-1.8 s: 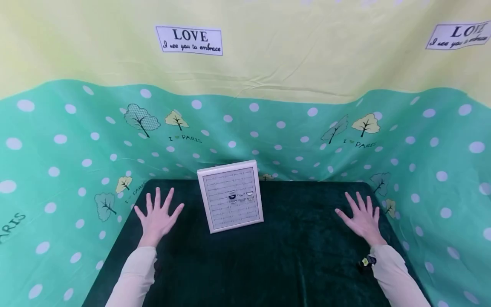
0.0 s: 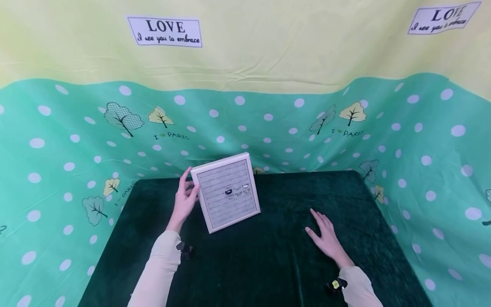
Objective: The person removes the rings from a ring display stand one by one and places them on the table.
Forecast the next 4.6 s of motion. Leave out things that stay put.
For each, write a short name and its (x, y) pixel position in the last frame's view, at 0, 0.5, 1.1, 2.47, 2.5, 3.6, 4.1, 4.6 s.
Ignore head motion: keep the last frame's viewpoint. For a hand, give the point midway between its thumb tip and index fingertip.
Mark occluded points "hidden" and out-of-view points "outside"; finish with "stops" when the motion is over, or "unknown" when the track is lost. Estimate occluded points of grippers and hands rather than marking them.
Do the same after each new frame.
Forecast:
silver open ring: (228, 188) (228, 188) (228, 188) (226, 191) (226, 191) (226, 192) (229, 192) (235, 195)
right hand: (308, 221) (291, 216) (265, 218) (223, 191) (223, 191) (223, 194) (227, 194) (234, 197)

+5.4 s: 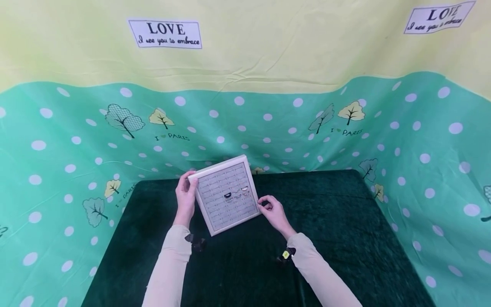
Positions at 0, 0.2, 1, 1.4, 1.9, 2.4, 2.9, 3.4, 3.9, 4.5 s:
silver open ring: (258, 204) (264, 205) (283, 208) (290, 207) (292, 209) (292, 209) hidden hidden hidden (293, 210)
right hand: (256, 206) (262, 207) (282, 210) (289, 210) (291, 212) (293, 211) (290, 207) (282, 209) (273, 207) (257, 206)

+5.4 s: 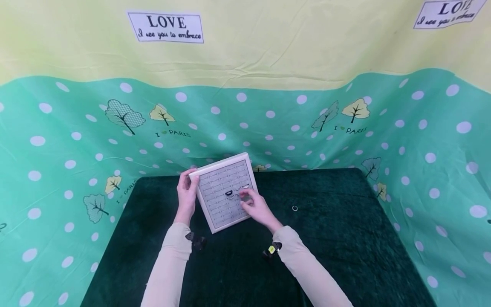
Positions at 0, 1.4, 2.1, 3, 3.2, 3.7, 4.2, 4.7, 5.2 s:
wide black ring: (229, 193) (229, 194) (229, 200) (243, 203) (247, 204) (261, 209) (278, 210) (294, 207) (306, 207)
right hand: (237, 199) (227, 198) (228, 204) (240, 207) (244, 209) (258, 213) (276, 212) (292, 210) (304, 209)

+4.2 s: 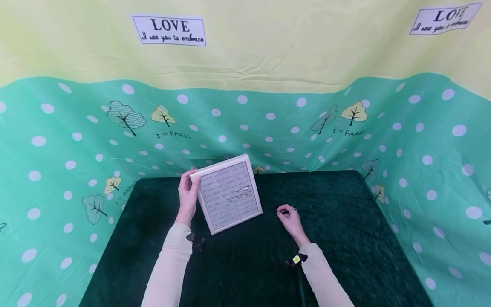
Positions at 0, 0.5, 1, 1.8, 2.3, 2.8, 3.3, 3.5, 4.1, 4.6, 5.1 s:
wide black ring: (278, 211) (293, 209) (305, 208) stops
right hand: (275, 213) (291, 211) (303, 210) (304, 212) (293, 215) (275, 219) (261, 210) (256, 206) (241, 196) (236, 193) (234, 194)

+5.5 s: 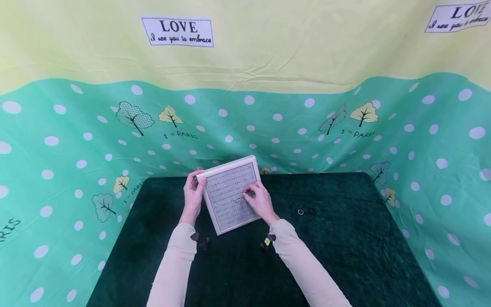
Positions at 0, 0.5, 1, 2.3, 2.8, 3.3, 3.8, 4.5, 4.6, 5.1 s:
thin metal ring: (243, 193) (247, 194) (257, 202) (287, 216) (301, 216) (315, 216) (321, 213) stops
right hand: (241, 194) (244, 196) (254, 204) (286, 219) (300, 219) (314, 218) (319, 215) stops

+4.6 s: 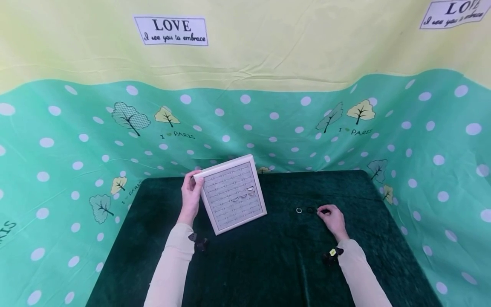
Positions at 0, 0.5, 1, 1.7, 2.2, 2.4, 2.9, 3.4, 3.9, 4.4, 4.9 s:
right hand: (318, 212) (318, 212) (306, 207) (285, 199) (271, 194) (265, 193) (252, 190) (248, 190) (248, 191) (249, 193) (250, 195)

